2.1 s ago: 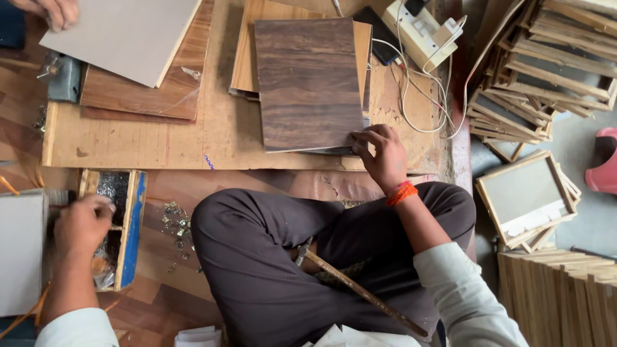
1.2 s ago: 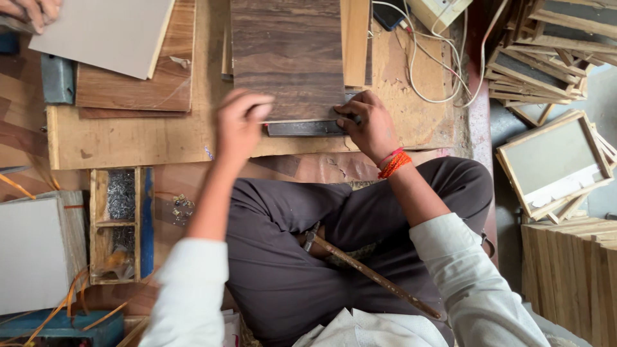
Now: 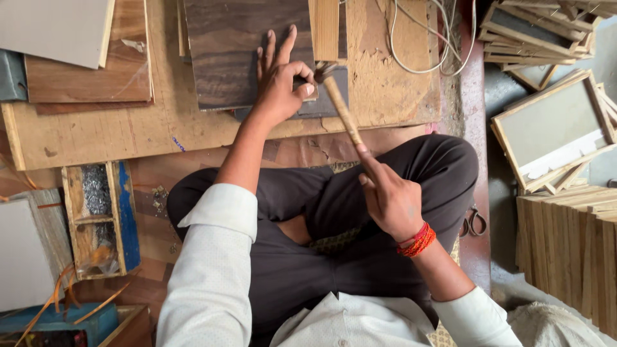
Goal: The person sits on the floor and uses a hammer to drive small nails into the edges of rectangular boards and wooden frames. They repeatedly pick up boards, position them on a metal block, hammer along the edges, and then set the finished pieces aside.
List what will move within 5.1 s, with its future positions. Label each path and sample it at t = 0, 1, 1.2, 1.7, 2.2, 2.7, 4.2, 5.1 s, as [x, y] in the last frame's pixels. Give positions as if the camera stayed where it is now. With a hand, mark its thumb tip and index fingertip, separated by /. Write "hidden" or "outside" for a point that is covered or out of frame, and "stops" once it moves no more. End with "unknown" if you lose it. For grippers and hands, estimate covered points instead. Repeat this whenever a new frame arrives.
dark wood-grain framed board: [249, 46] [234, 45] [231, 46] [238, 46] [240, 42] [227, 68] [261, 80] [260, 76]
wooden-handled hammer: [351, 130] [343, 120] [347, 115] [363, 114] [346, 134] [359, 254] [350, 271] [350, 271]
small metal hanger clip: hidden hidden hidden hidden hidden hidden [295, 202] [342, 203]
left hand: [312, 89]/[308, 86] [291, 82]/[295, 26] [291, 82]/[294, 27] [296, 81]/[298, 25] [295, 83]/[298, 26] [291, 110]/[284, 85] [291, 207]/[282, 200] [271, 133]/[270, 133]
right hand: [363, 176]/[363, 145] [363, 173]/[354, 137] [358, 168]/[357, 136] [364, 172]/[368, 145] [360, 178]/[358, 154] [371, 291]/[361, 261] [297, 214]/[292, 204] [343, 203]/[343, 205]

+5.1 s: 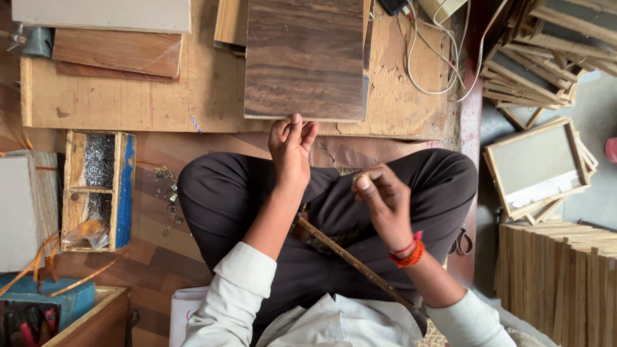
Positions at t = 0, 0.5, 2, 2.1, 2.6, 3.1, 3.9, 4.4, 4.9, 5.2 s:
dark wood-grain framed board: [305, 53] [309, 177] [279, 178] [279, 172] [298, 153] [292, 77] [293, 40] [293, 40] [307, 38] [308, 31]
wooden-handled hammer: [355, 264] [355, 264] [355, 264] [355, 264] [355, 264] [355, 264] [355, 264] [333, 211] [329, 173] [344, 162]
small metal hanger clip: [359, 179] [398, 211] hidden hidden hidden hidden hidden hidden hidden hidden
left hand: [296, 114]/[294, 116] [312, 193]/[299, 176] [307, 185]/[299, 163] [308, 174]/[303, 161] [294, 169]/[294, 162] [94, 173]/[96, 166] [87, 168]/[82, 167] [223, 106]/[221, 104] [294, 76]/[293, 76] [317, 70]/[317, 67]
right hand: [360, 179]/[359, 182] [396, 204]/[407, 205] [333, 177]/[338, 166] [331, 178]/[329, 166] [349, 174]/[344, 137] [344, 126]/[341, 107] [324, 155]/[316, 130] [336, 252]/[340, 208] [350, 204]/[346, 175] [369, 195]/[366, 166]

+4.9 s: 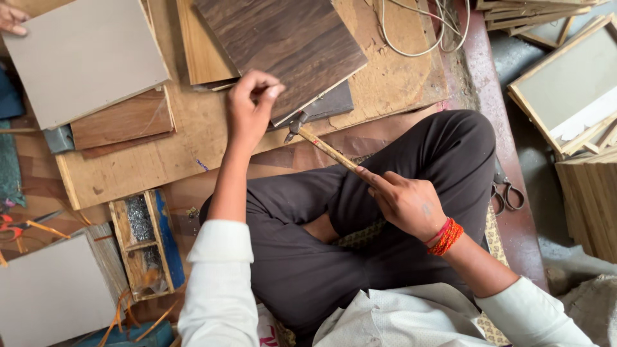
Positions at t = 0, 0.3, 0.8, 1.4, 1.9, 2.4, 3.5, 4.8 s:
dark wood-grain framed board: [280, 43] [280, 35] [282, 35] [282, 38] [286, 40] [291, 43] stops
wooden-handled hammer: [347, 164] [362, 146] [371, 139] [392, 122] [379, 103] [380, 109] [378, 120] [337, 252]
left hand: [277, 86]/[276, 86] [299, 71]/[298, 68] [302, 71]/[300, 68] [328, 80]/[324, 78] [327, 79]/[324, 76] [320, 87]/[311, 42] [322, 91]/[302, 41] [228, 118]/[199, 92]
right hand: [370, 192]/[356, 166] [386, 178]/[374, 150] [398, 172]/[384, 144] [406, 175]/[409, 136] [399, 155]/[397, 122] [402, 157]/[397, 125] [391, 168]/[388, 134] [330, 114]/[331, 101]

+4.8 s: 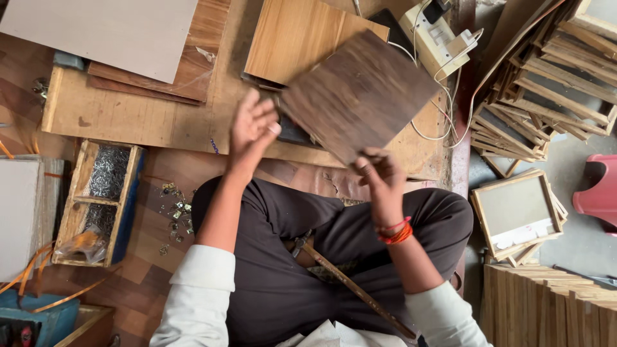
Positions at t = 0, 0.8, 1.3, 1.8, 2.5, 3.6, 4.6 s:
dark wood-grain framed board: [359, 96] [318, 88] [331, 119] [337, 135] [403, 115] [316, 106] [313, 106]
wooden-handled hammer: [353, 287] [353, 287] [353, 287] [353, 287] [362, 289] [393, 177] [413, 182]
left hand: [278, 126]/[260, 93] [119, 188]/[120, 175] [126, 168]/[124, 168] [258, 155]/[258, 148] [335, 154]/[333, 153] [345, 138]/[342, 135] [334, 135]/[349, 110]
right hand: [361, 161]/[363, 151] [370, 145]/[374, 129] [400, 267]/[412, 237] outside [380, 324]/[366, 284] [393, 221]/[401, 202] [401, 225]/[411, 211]

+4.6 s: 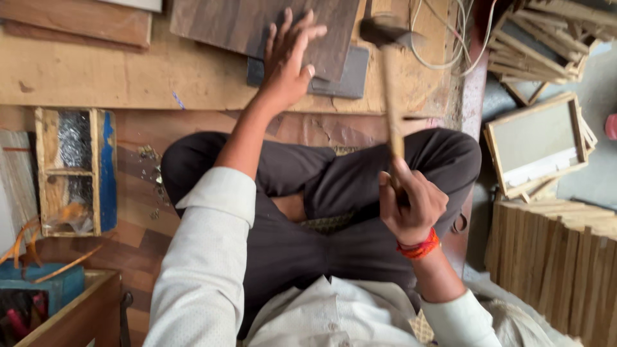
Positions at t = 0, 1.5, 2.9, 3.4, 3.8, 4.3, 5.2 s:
dark wood-grain framed board: [265, 27] [300, 3] [307, 15] [309, 12] [308, 13] [309, 12] [325, 1]
wooden-handled hammer: [393, 116] [349, 119] [353, 113] [350, 118] [357, 109] [369, 122] [422, 128]
left hand: [310, 67]/[322, 31] [90, 151]/[87, 139] [305, 66]/[298, 63] [288, 62]/[301, 32] [288, 64]/[300, 20] [288, 64]/[298, 13] [344, 92]/[368, 64]
right hand: [384, 168]/[393, 152] [351, 166]/[355, 134] [361, 163]/[365, 135] [364, 162]/[369, 140] [369, 160]/[374, 137] [364, 163]/[367, 140] [411, 178]/[431, 155]

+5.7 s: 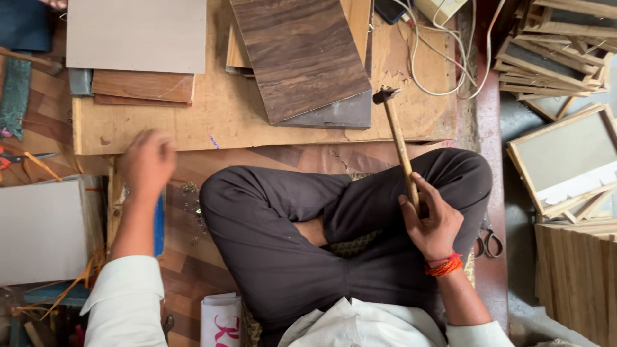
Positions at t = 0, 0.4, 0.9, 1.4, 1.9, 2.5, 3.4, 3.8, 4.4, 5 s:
dark wood-grain framed board: [299, 50] [299, 50] [299, 50] [303, 66] [304, 70] [299, 69] [292, 57] [294, 46] [382, 165] outside
wooden-handled hammer: [402, 152] [393, 153] [394, 158] [385, 158] [366, 134] [359, 145] [360, 189] [356, 257] [362, 272] [362, 272]
left hand: [172, 146]/[169, 138] [140, 194]/[140, 185] [139, 154]/[131, 149] [321, 100]/[316, 99] [320, 103]/[317, 96] [309, 104]/[312, 73] [303, 101]/[286, 62] [279, 106]/[265, 96] [298, 148]/[303, 133] [313, 149]/[308, 129]
right hand: [403, 197]/[416, 173] [393, 196]/[405, 173] [394, 197]/[406, 174] [393, 200]/[397, 175] [379, 183]/[381, 159] [372, 184]/[369, 161] [373, 239]/[372, 202] [376, 290]/[369, 263] [442, 208]/[414, 203] outside

